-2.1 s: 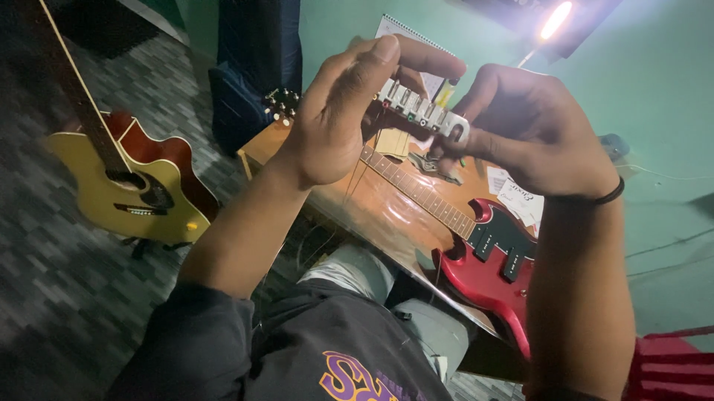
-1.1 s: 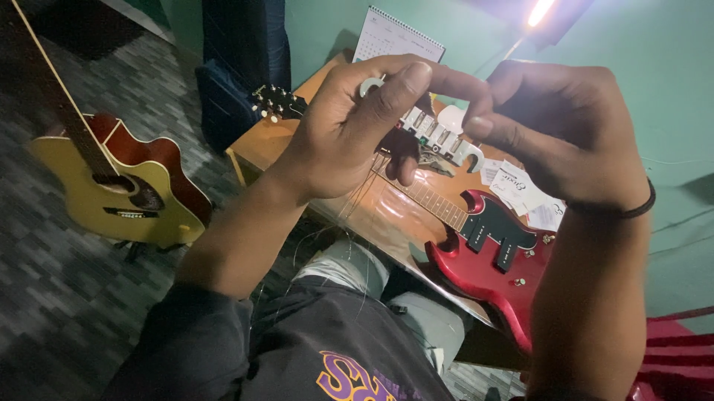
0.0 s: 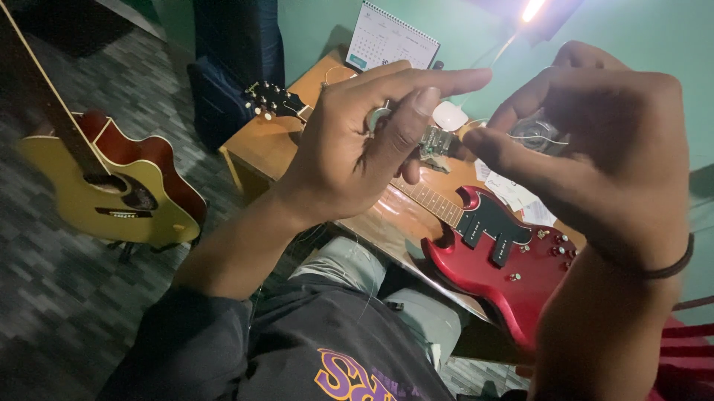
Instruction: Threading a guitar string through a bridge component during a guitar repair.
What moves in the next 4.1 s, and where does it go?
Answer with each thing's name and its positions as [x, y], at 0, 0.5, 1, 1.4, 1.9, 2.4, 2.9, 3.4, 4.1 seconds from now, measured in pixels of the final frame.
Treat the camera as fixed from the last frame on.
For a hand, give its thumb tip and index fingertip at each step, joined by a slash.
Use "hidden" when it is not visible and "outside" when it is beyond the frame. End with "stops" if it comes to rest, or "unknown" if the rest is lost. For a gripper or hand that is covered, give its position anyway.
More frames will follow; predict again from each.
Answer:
chrome guitar bridge with attached strings: [430, 139] [417, 132] [423, 148] [423, 147] [432, 159] [429, 156] [433, 164] [431, 170] [450, 189]
left hand: [424, 103]/[477, 77] [413, 76]/[468, 79] [430, 94]/[481, 105] [422, 94]/[476, 99] [431, 116]/[481, 102] [424, 100]/[478, 104] [435, 105]/[488, 119] [435, 105]/[497, 121] [456, 123]/[512, 152]
right hand: [462, 133]/[496, 140] [472, 153]/[489, 133] [488, 160]/[494, 155] [478, 150]/[488, 150] [477, 137]/[492, 151] [505, 125]/[504, 151] [481, 177]/[488, 174] [489, 195]/[481, 191] [500, 209]/[499, 194]

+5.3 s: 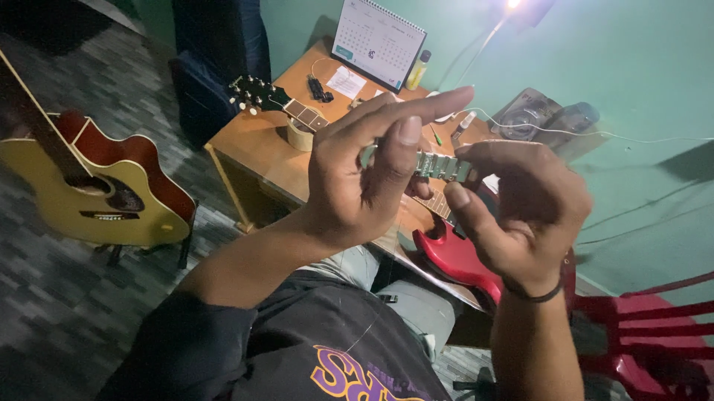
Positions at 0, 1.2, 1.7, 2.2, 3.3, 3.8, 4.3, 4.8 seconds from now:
chrome guitar bridge with attached strings: [428, 165] [380, 142] [395, 138] [373, 133] [221, 43] [161, 36] [127, 49] [130, 86]
left hand: [407, 129]/[456, 94] [355, 136]/[380, 91] [386, 155]/[401, 105] [347, 107]/[377, 77] [179, 36]/[200, 11] [118, 34]/[129, 13] [85, 52]/[103, 25] [84, 84]/[97, 57]
right hand: [453, 183]/[470, 159] [411, 149]/[437, 126] [411, 145]/[446, 132] [400, 147]/[429, 145] [539, 201]/[555, 193] [637, 290]/[653, 298] [595, 228]/[624, 240] [488, 68]/[513, 67]

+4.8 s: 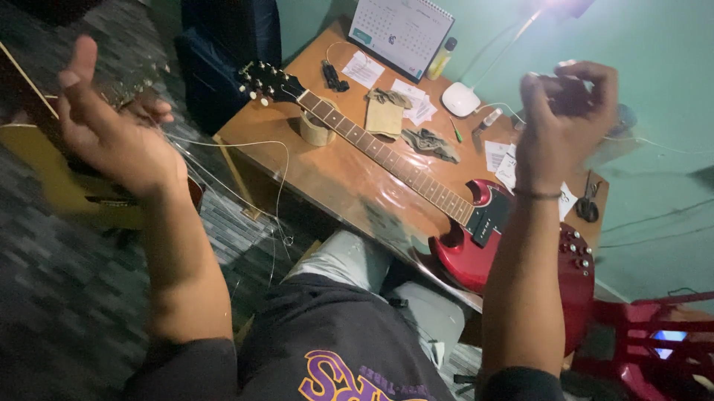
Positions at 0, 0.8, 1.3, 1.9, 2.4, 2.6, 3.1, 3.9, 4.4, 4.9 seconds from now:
chrome guitar bridge with attached strings: [128, 87] [159, 93] [161, 92] [196, 77] [284, 112] [317, 134] [331, 141] [320, 140] [345, 138] [475, 185]
left hand: [76, 87]/[90, 52] [114, 73]/[135, 58] [117, 71]/[137, 60] [161, 59]/[181, 44] [249, 87]/[280, 57] [284, 114]/[311, 80] [303, 127]/[328, 95] [286, 117]/[315, 83] [331, 122]/[359, 104] [473, 160]/[496, 152]
right hand: [529, 75]/[561, 79] [421, 33]/[428, 28] [401, 82]/[402, 77] [432, 55]/[440, 57] [372, 116]/[373, 123] [355, 146]/[348, 153] [349, 141]/[346, 150] [348, 141]/[340, 147] [367, 139]/[358, 147] [485, 203]/[506, 208]

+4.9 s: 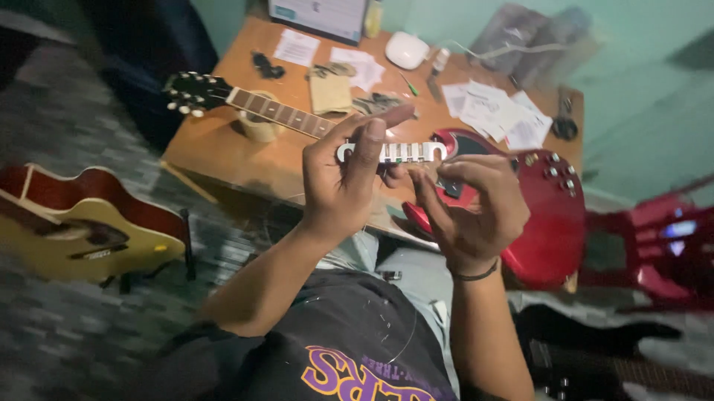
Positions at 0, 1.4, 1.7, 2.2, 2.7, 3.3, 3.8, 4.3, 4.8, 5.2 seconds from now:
chrome guitar bridge with attached strings: [392, 153] [476, 217] [478, 211] [474, 225] [472, 247] [467, 239] stops
left hand: [377, 128]/[407, 110] [482, 205]/[505, 195] [490, 195]/[514, 175] [491, 221]/[504, 198] [489, 261]/[501, 225] [476, 259]/[491, 210] [483, 257]/[493, 210] [489, 253]/[501, 216] [475, 260]/[495, 210] [471, 263]/[505, 213]
right hand: [418, 166]/[441, 165] [482, 237]/[499, 251] [485, 274]/[502, 235] [504, 242]/[503, 244] [480, 252]/[497, 257] [467, 251]/[493, 258] [468, 249]/[486, 252] [488, 243]/[495, 251] [504, 260]/[541, 222] [486, 251]/[518, 225]

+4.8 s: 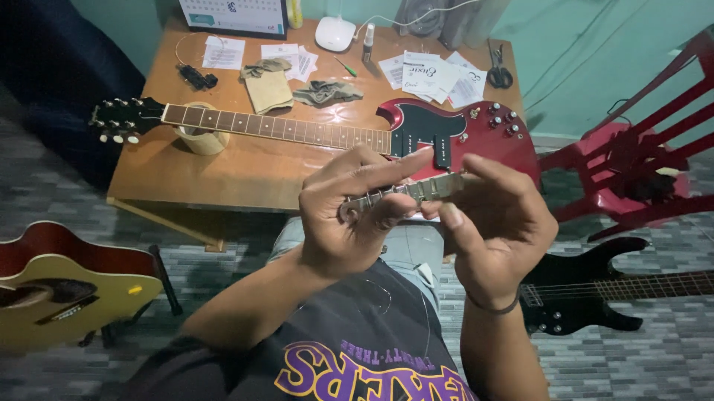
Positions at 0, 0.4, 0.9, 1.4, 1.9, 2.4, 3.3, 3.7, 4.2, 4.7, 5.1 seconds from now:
chrome guitar bridge with attached strings: [406, 195] [402, 195] [401, 182] [399, 174] [391, 161] [402, 178] [408, 203] [416, 210] [411, 213] [411, 204] [413, 212]
left hand: [408, 207]/[419, 158] [403, 210]/[429, 158] [418, 197]/[405, 163] [398, 184]/[399, 167] [377, 164]/[392, 153] [393, 186]/[400, 170] [404, 223]/[404, 188] [422, 237]/[415, 201] [406, 231]/[409, 200] [412, 224]/[410, 192] [414, 236]/[421, 200]
right hand: [444, 204]/[468, 161] [428, 201]/[451, 170] [435, 174]/[451, 152] [420, 184]/[425, 182] [433, 174]/[430, 170] [431, 177]/[425, 176] [473, 179]/[473, 174] [443, 175]/[457, 162] [478, 197]/[474, 183] [446, 222]/[437, 218] [445, 198]/[438, 204]

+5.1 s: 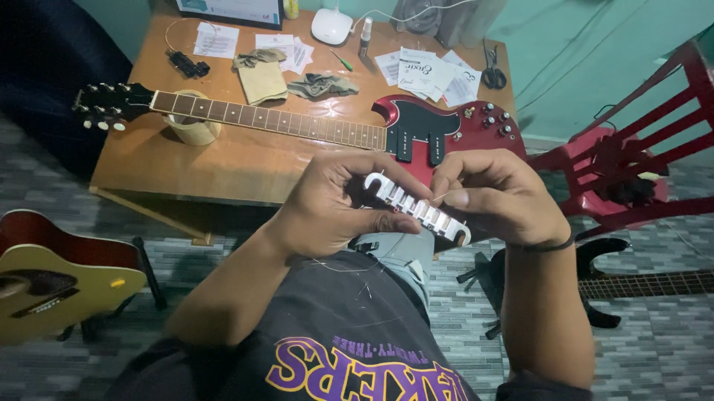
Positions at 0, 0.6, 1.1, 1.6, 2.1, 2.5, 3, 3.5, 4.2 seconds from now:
chrome guitar bridge with attached strings: [417, 208] [416, 214] [414, 218] [411, 209] [412, 220] [417, 225] [419, 226] [417, 217] [400, 203]
left hand: [418, 232]/[425, 196] [418, 240]/[422, 200] [412, 242]/[416, 207] [412, 228]/[413, 195] [409, 231]/[421, 208] [413, 237]/[425, 217] [416, 243]/[423, 213] [426, 240]/[426, 207] [407, 232]/[397, 193]
right hand: [447, 195]/[440, 201] [443, 208]/[435, 205] [435, 209]/[432, 210] [460, 213]/[459, 198] [474, 246]/[464, 224] [468, 222]/[470, 222] [471, 209]/[469, 202] [464, 211]/[469, 199] [468, 207]/[516, 197]

